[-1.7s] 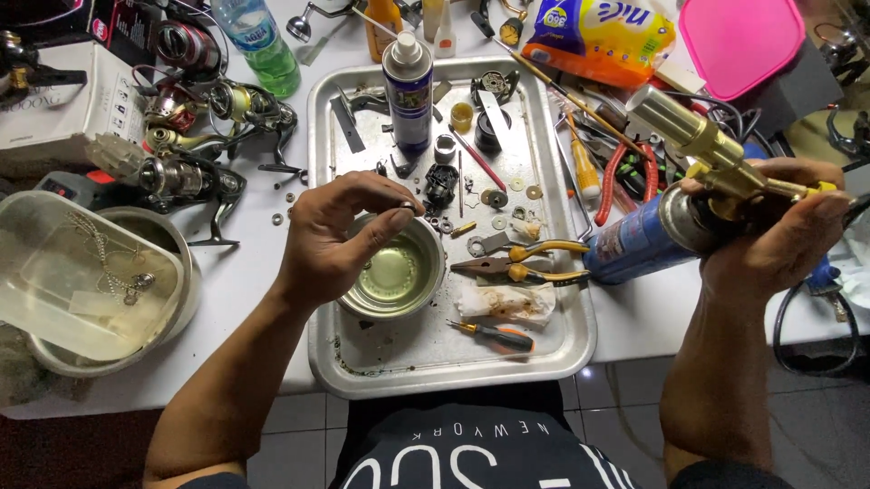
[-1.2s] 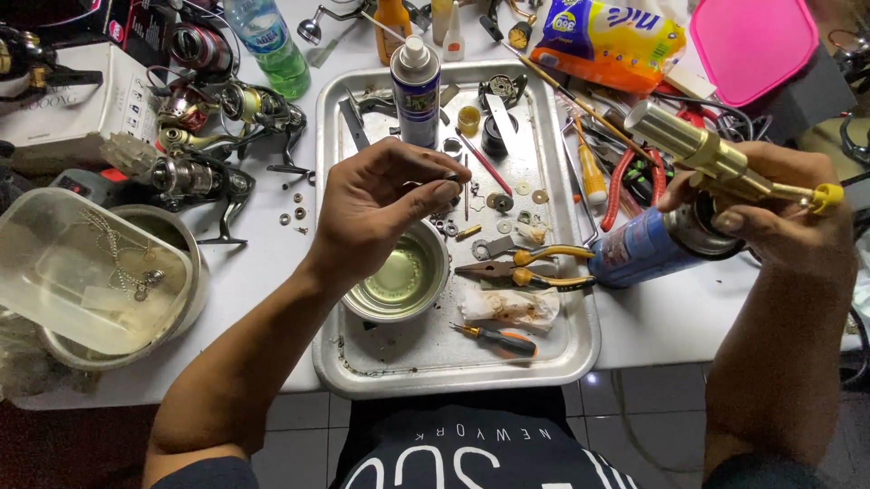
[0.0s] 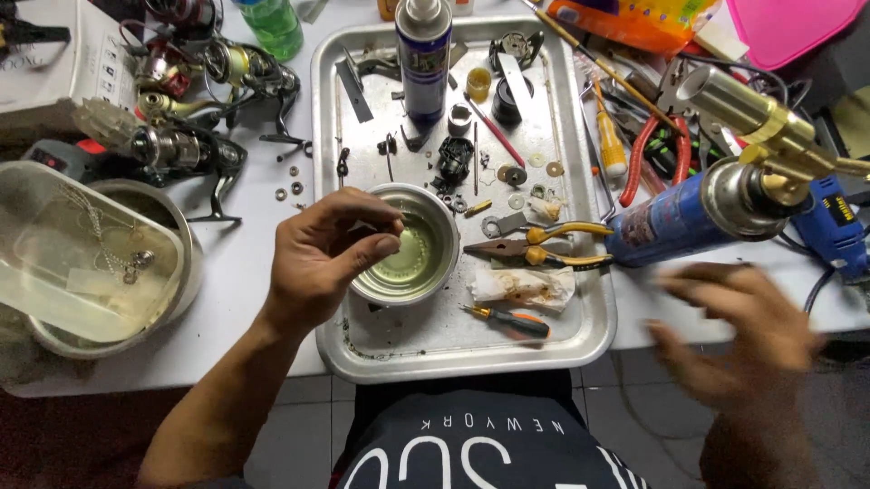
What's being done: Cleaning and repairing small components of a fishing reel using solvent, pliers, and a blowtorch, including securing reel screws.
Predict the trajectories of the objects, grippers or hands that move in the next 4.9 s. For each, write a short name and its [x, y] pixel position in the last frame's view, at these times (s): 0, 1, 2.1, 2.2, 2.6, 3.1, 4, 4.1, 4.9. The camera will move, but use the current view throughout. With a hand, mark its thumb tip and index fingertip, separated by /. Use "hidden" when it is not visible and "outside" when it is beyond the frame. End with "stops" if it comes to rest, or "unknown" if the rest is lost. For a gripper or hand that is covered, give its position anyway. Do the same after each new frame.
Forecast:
yellow-handled needle-nose pliers: [534, 246] [534, 246] [530, 243] [540, 239] [523, 287] [461, 291] [456, 280] [456, 279] [458, 269]
small metal ball bearing: [398, 228] [403, 224] [394, 229] [392, 230] [392, 221] [393, 208] [431, 211] [432, 208] [435, 201]
left hand: [394, 245]/[391, 215] [395, 235]/[399, 213] [389, 227]/[411, 217] [387, 226]/[410, 215] [381, 222]/[406, 201] [379, 216]/[404, 190] [417, 214]/[434, 194] [417, 211]/[434, 192] [426, 203]/[441, 189]
right hand: [678, 330]/[692, 288] [803, 218]/[803, 209] [560, 272]/[551, 220] [570, 272]/[562, 217] [541, 315]/[501, 307] [492, 334]/[427, 328] [489, 322]/[427, 317] [488, 319]/[426, 313] [486, 309]/[427, 301]

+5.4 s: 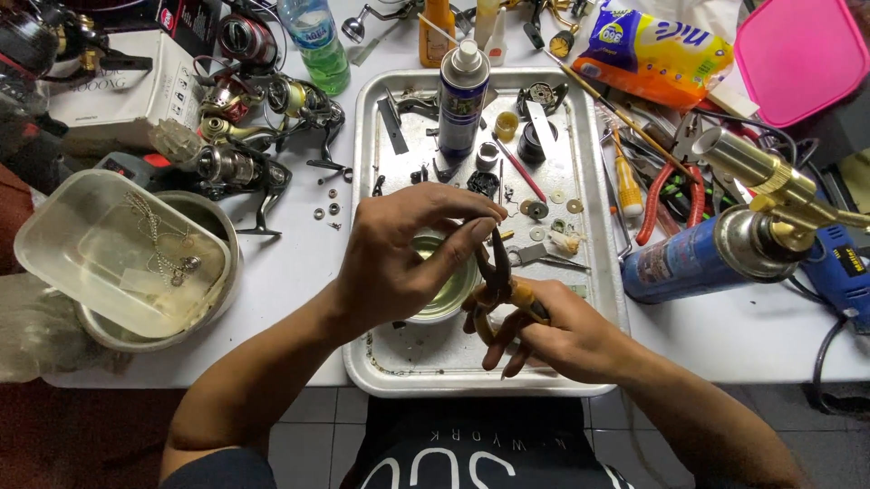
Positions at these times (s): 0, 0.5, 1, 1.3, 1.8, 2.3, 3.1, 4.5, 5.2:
yellow-handled needle-nose pliers: [500, 291] [526, 297] [521, 301] [550, 286] [566, 272] [555, 255] [518, 258] [522, 299] [463, 196]
small metal ball bearing: [495, 224] [527, 232] [510, 240] [548, 223] [571, 201] [557, 170] [492, 181] [550, 232] [487, 113]
left hand: [488, 226]/[498, 215] [536, 221]/[545, 216] [511, 211]/[524, 199] [347, 166]/[358, 180] [303, 222]/[303, 217] [466, 279]/[473, 233] [572, 270]/[582, 272] [529, 351]/[532, 347] [488, 253]/[492, 227]
right hand: [529, 335]/[470, 317] [546, 341]/[484, 318] [546, 346]/[485, 327] [562, 338]/[506, 307] [571, 329]/[517, 289] [552, 299]/[502, 284] [522, 323]/[516, 240] [555, 245]/[527, 241] [757, 222]/outside

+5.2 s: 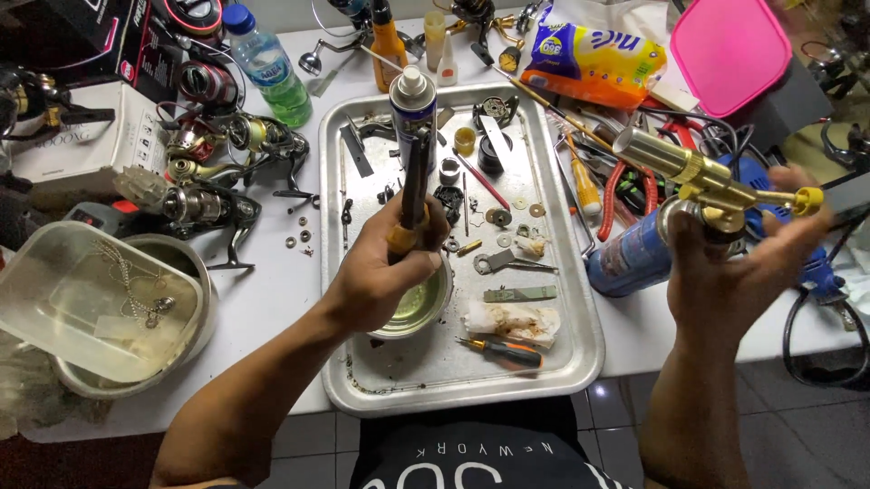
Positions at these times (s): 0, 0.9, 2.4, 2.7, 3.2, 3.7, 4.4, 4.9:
yellow-handled needle-nose pliers: [411, 211] [448, 196] [487, 171] [497, 172] [503, 173] [503, 172] [504, 178] [507, 179]
small metal ball bearing: [423, 132] [477, 120] [528, 83] [545, 85] [553, 86] [551, 88] [549, 93] [557, 94]
left hand: [439, 261]/[441, 236] [463, 243]/[459, 226] [504, 219]/[499, 203] [509, 219]/[508, 202] stops
right hand: [683, 208]/[782, 178] [670, 185]/[690, 194] [667, 185]/[701, 233] [675, 184]/[692, 221] [842, 239]/[778, 157] [832, 220]/[762, 186] [833, 220]/[788, 201] [832, 220]/[788, 196]

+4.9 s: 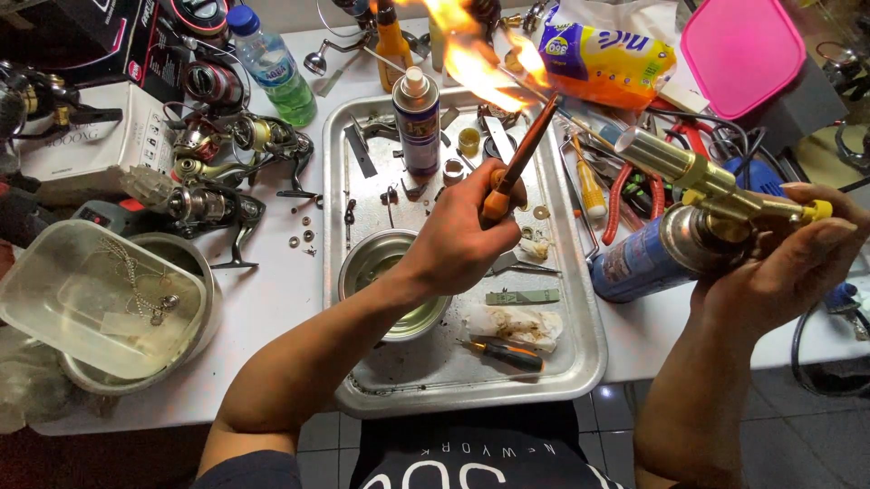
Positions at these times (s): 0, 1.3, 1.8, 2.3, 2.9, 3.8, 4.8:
small metal ball bearing: [559, 98] [572, 114] [574, 114] [577, 115] [576, 116] [574, 112] [571, 110]

